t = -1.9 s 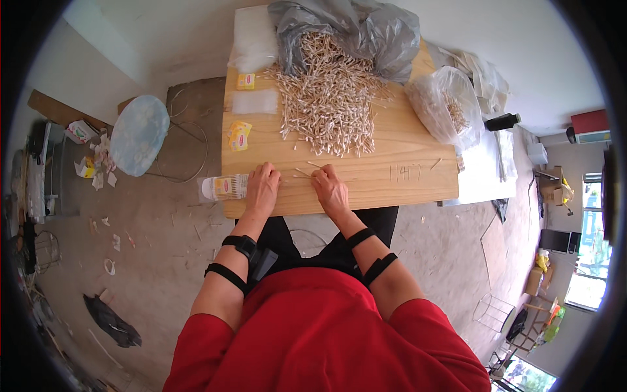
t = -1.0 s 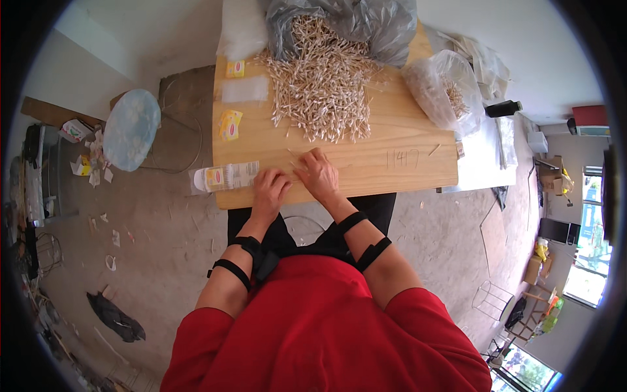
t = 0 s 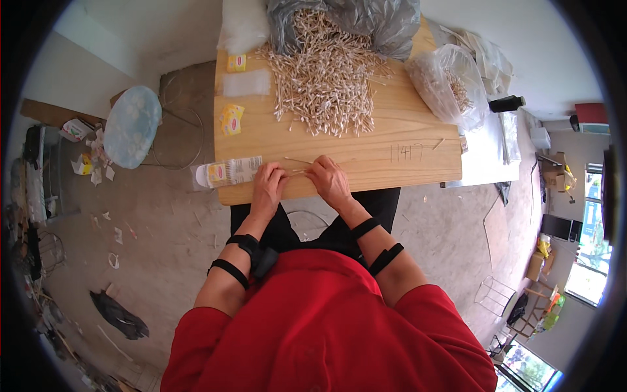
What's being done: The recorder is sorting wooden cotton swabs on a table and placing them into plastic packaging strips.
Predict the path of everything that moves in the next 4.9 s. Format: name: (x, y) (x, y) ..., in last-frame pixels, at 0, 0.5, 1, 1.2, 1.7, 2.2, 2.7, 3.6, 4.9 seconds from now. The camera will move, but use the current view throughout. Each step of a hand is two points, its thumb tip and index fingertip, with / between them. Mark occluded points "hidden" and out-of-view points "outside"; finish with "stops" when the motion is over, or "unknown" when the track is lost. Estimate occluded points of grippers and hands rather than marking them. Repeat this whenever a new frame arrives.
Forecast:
left hand: (286, 180)/(283, 175) (287, 183)/(286, 174) (287, 178)/(287, 164) (289, 180)/(289, 164) (290, 180)/(291, 168) (288, 179)/(290, 167) (288, 179)/(289, 160) (288, 178)/(291, 160) (289, 179)/(294, 159)
right hand: (307, 175)/(310, 172) (308, 170)/(312, 164) (291, 162)/(293, 160) (290, 122)/(299, 121) (320, 150)/(324, 150) (327, 163)/(329, 158) (296, 155)/(300, 153) (319, 158)/(324, 157) (299, 147)/(303, 145)

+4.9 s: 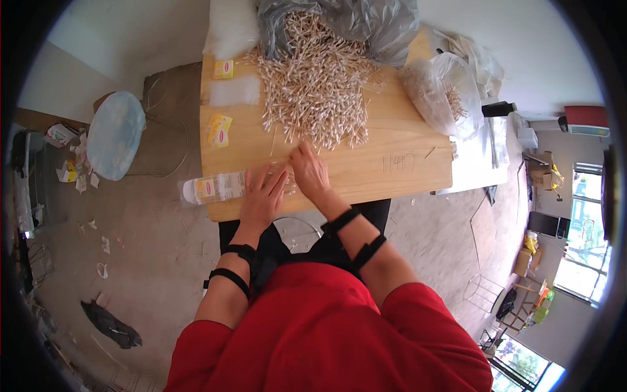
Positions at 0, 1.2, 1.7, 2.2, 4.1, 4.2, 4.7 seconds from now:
right hand: (291, 159)/(295, 156) (302, 152)/(308, 151) (277, 147)/(283, 149) (291, 162)/(291, 156) (290, 142)/(299, 140) (295, 151)/(301, 151) (293, 156)/(297, 155)

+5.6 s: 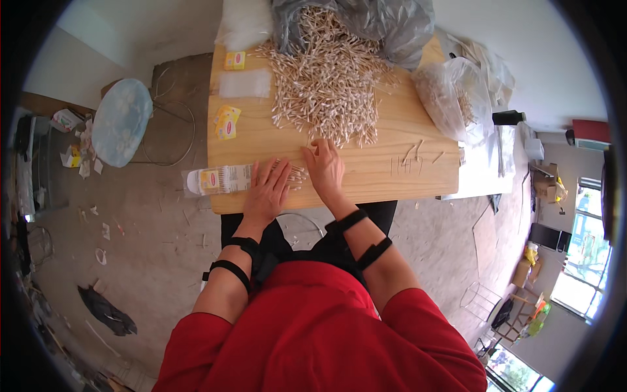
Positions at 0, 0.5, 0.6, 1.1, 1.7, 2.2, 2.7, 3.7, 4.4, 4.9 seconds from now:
left hand: (285, 188)/(288, 165) (284, 188)/(286, 166) (285, 188)/(287, 166) (283, 188)/(286, 165) (282, 189)/(280, 164) (283, 189)/(278, 159) (276, 185)/(272, 150) (284, 202)/(286, 168) (274, 199)/(278, 169) (274, 198)/(279, 170)
right hand: (301, 154)/(308, 153) (321, 159)/(327, 160) (326, 149)/(331, 152) (299, 164)/(303, 163) (361, 170)/(362, 171) (343, 179)/(346, 173) (294, 177)/(299, 156) (302, 194)/(297, 175) (299, 187)/(296, 174) (300, 182)/(300, 173)

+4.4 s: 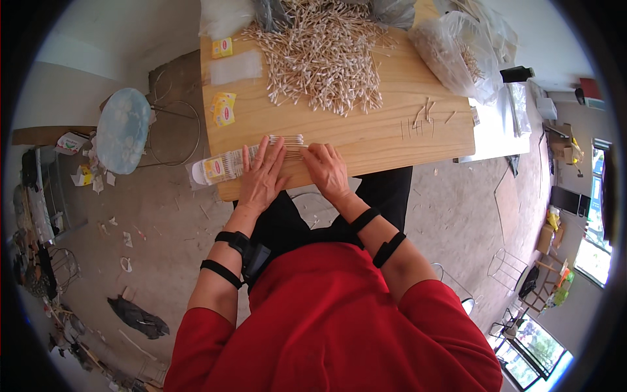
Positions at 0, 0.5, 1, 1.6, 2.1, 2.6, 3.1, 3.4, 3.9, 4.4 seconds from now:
right hand: (309, 162)/(304, 149) (309, 157)/(307, 148) (307, 156)/(308, 152) (303, 147)/(307, 148) (298, 148)/(295, 145) (296, 143)/(295, 139) (291, 138)/(294, 136) (311, 139)/(312, 137) (314, 160)/(315, 157) (311, 166)/(310, 161)

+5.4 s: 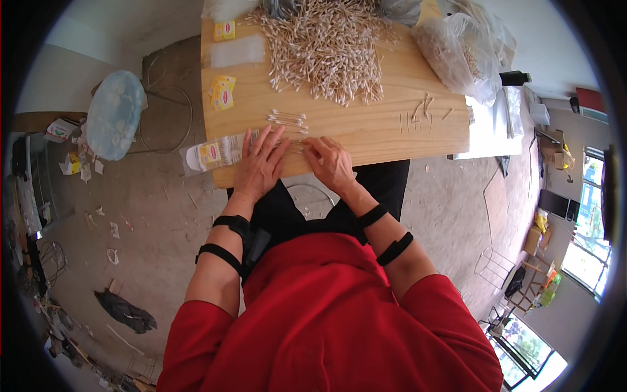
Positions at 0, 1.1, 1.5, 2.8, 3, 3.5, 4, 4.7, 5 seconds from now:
small bunch of wooden cotton swabs: (290, 133) (289, 133) (288, 133) (280, 136) (283, 136) (279, 133) (275, 136) (277, 132) (279, 132)
left hand: (282, 160)/(287, 139) (281, 162)/(288, 140) (281, 161)/(288, 140) (279, 138)/(262, 105) (276, 150)/(270, 109) (273, 123)/(264, 101) (277, 175)/(269, 131) (272, 124)/(259, 99) (267, 143)/(248, 115)
right hand: (309, 153)/(308, 146) (302, 146)/(308, 127) (299, 147)/(308, 123) (302, 127)/(301, 108) (308, 130)/(304, 113) (293, 124)/(293, 106) (280, 165)/(281, 132) (295, 124)/(300, 102) (297, 142)/(290, 122)

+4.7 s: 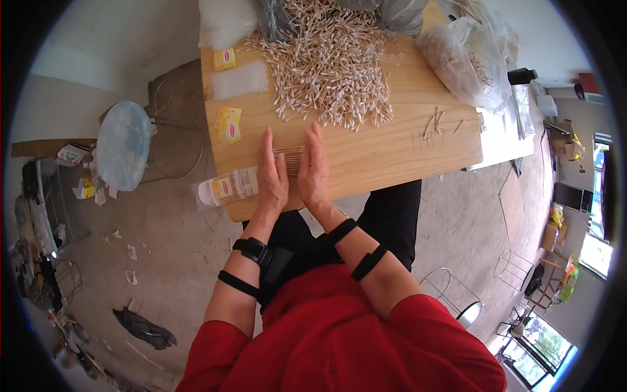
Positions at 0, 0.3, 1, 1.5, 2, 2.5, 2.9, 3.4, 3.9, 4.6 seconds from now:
small bunch of wooden cotton swabs: (289, 162) (291, 161) (291, 160) (288, 163) (276, 174) (275, 172) (276, 170) (272, 171) (257, 176) (257, 177)
left hand: (283, 154)/(268, 129) (280, 173)/(259, 146) (264, 161)/(254, 143) (276, 151)/(272, 134) (243, 183)/(234, 162) (293, 204)/(267, 164) (290, 208)/(264, 162) (257, 207)/(230, 170) (257, 207)/(228, 171) (263, 215)/(230, 170)
right hand: (307, 152)/(310, 130) (309, 170)/(301, 151) (311, 166)/(309, 143) (300, 150)/(294, 131) (288, 179)/(281, 152) (281, 178)/(275, 151) (285, 174)/(281, 149) (286, 176)/(282, 149) (268, 183)/(265, 156) (272, 178)/(269, 157)

